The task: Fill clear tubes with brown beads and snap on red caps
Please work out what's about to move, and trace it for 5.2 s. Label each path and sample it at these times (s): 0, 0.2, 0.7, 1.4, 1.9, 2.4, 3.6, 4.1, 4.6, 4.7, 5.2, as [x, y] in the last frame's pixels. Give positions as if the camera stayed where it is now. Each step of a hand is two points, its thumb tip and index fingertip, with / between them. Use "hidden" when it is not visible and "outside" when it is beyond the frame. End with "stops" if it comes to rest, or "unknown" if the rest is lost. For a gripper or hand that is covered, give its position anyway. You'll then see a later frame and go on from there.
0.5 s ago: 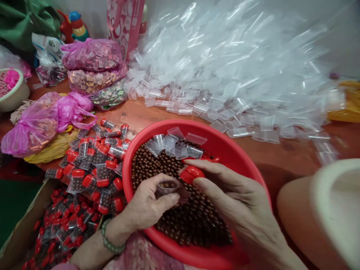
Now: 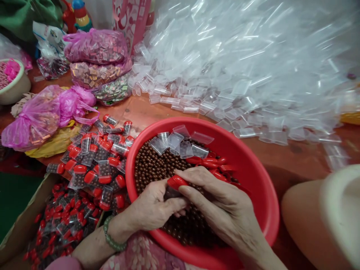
clear plastic tube: [172, 193] [173, 193] [170, 191] [174, 202] [175, 207] hidden hidden hidden hidden hidden hidden
red cap: [177, 181] [180, 183] [174, 182] [178, 193] [181, 198] [179, 202] [179, 199] [171, 198] hidden hidden hidden
left hand: [201, 201]/[188, 205] [199, 201]/[184, 204] [196, 198]/[184, 204] [207, 215]/[186, 223] [211, 231]/[195, 224] unknown
right hand: [182, 185]/[173, 174] [185, 186]/[175, 176] [166, 207]/[173, 172] [171, 208]/[173, 182] [187, 199]/[178, 197] [183, 206]/[174, 206] [170, 211]/[175, 188] [175, 212]/[167, 186] [157, 149]/[152, 142] [157, 154]/[155, 149] [165, 183]/[169, 191]

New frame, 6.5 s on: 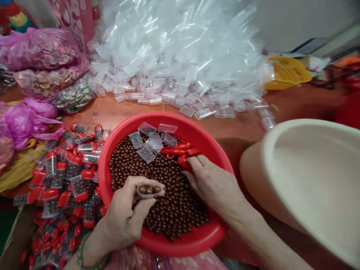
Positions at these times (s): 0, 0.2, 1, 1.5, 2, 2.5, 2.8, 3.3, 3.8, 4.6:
clear plastic tube: [148, 191] [143, 184] [144, 191] [139, 186] [136, 185] [142, 192] [147, 194] [150, 195] [149, 193] [146, 198]
red cap: [184, 161] [184, 163] [173, 183] [175, 187] [156, 192] [163, 192] [166, 177] [154, 185] [165, 181] [147, 180]
left hand: [150, 196]/[155, 186] [147, 190]/[150, 180] [160, 194]/[159, 188] [150, 187]/[147, 184] [151, 189]/[145, 182] [157, 194]/[155, 191] [162, 200]/[160, 193] [159, 203]/[164, 203] [160, 201]/[161, 197] [153, 217]/[160, 198]
right hand: [189, 168]/[189, 168] [181, 172]/[181, 167] [177, 184]/[176, 171] [180, 191]/[180, 181] [150, 203]/[146, 188] [161, 198]/[153, 184] [163, 179]/[155, 170] [152, 188]/[148, 187] [169, 185]/[163, 179] [149, 184]/[146, 182]

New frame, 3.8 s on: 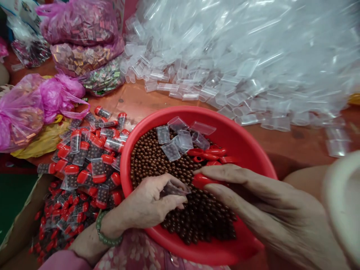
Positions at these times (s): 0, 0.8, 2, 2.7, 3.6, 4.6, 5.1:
clear plastic tube: [175, 189] [175, 194] [165, 198] [156, 212] hidden hidden hidden
red cap: [205, 181] [179, 176] [170, 178] [161, 195] hidden hidden hidden
clear plastic tube: hidden hidden hidden hidden [165, 160] [175, 183] [172, 188]
left hand: [188, 200]/[189, 196] [184, 215]/[191, 198] [168, 196]/[177, 198] [153, 178]/[179, 189] [94, 163]/[93, 147] [177, 195]/[180, 168] [181, 197]/[182, 193]
right hand: [210, 187]/[202, 179] [181, 180]/[177, 177] [157, 199]/[164, 170] [163, 214]/[159, 180] [173, 162]/[167, 163] [183, 198]/[161, 178] [191, 196]/[185, 193]

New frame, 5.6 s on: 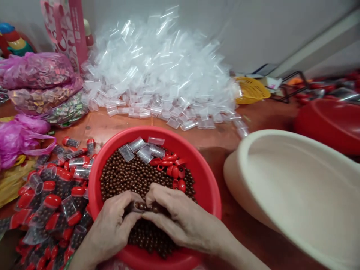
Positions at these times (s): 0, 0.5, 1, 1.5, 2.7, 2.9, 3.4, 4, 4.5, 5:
clear plastic tube: [138, 207] [131, 193] [130, 194] [128, 196] [128, 197] [126, 196] [124, 196] [125, 196] hidden hidden
red cap: hidden hidden [156, 163] [127, 186] [127, 189] [126, 189] [136, 186] [126, 187] [118, 189] [117, 212]
left hand: [139, 210]/[144, 210] [135, 197]/[138, 192] [136, 198]/[137, 194] [136, 199]/[138, 192] [134, 202]/[136, 200] [130, 194]/[136, 196] [130, 192]/[136, 192] [132, 195]/[135, 195] [123, 186]/[137, 188] [112, 199]/[121, 212]
right hand: [145, 213]/[152, 216] [166, 171]/[162, 173] [157, 169]/[158, 170] [132, 188]/[122, 183] [133, 195]/[124, 194] [134, 196]/[122, 195] [141, 184]/[140, 171] [123, 203]/[117, 177] [122, 206]/[114, 181] [112, 225]/[101, 210]

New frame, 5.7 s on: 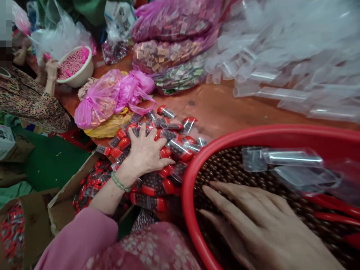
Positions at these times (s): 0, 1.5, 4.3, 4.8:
pile of filled red-capped tubes: [155, 159] [154, 148] [162, 144] [162, 144]
cardboard box of filled tubes: [87, 191] [87, 191] [102, 189] [103, 190]
left hand: [174, 160]/[164, 138] [123, 179]/[128, 172] [117, 241]/[118, 236] outside
right hand: [207, 208]/[197, 192] [150, 194]/[139, 192] unknown

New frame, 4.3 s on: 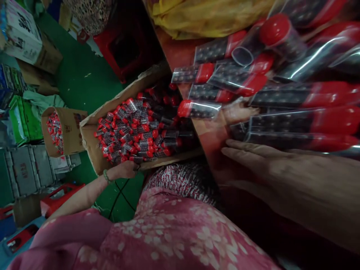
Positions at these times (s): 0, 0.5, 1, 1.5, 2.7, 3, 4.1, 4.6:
pile of filled red-capped tubes: [276, 86] [276, 86] [276, 86] [276, 86] [277, 80] [268, 76] [286, 52] outside
cardboard box of filled tubes: [135, 126] [136, 128] [131, 132] [150, 95] stops
left hand: [139, 174]/[139, 171] [135, 220]/[137, 215] [152, 160]/[152, 152] [206, 100]/[187, 57] [265, 183]/outside [258, 149]/[297, 139] [307, 241]/[339, 219] [182, 143]/[178, 143]

